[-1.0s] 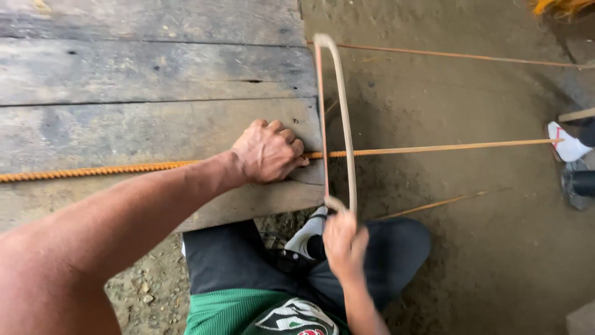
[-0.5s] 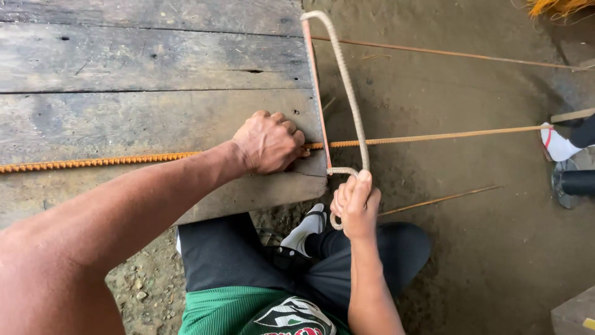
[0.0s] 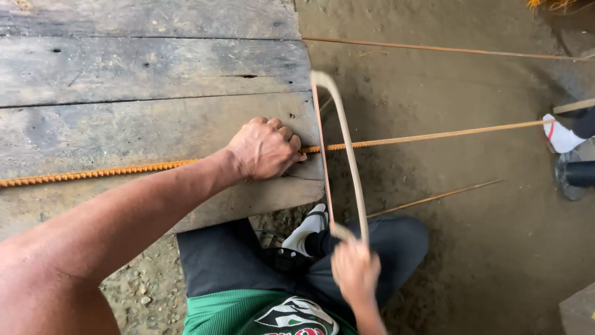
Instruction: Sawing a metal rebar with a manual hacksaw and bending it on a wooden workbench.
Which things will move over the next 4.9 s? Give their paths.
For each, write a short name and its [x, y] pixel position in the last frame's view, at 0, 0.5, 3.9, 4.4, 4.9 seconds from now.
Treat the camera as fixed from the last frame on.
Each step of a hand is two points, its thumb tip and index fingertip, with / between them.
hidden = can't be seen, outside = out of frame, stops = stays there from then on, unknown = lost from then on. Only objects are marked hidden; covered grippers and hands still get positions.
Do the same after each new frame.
hacksaw with bent metal frame: [351, 164] [326, 117] [341, 117] [344, 121] [339, 128]
right hand: [374, 252]/[355, 258] [338, 200]/[324, 211] [339, 203]/[337, 206] [356, 227]/[347, 232] [355, 220]/[346, 215]

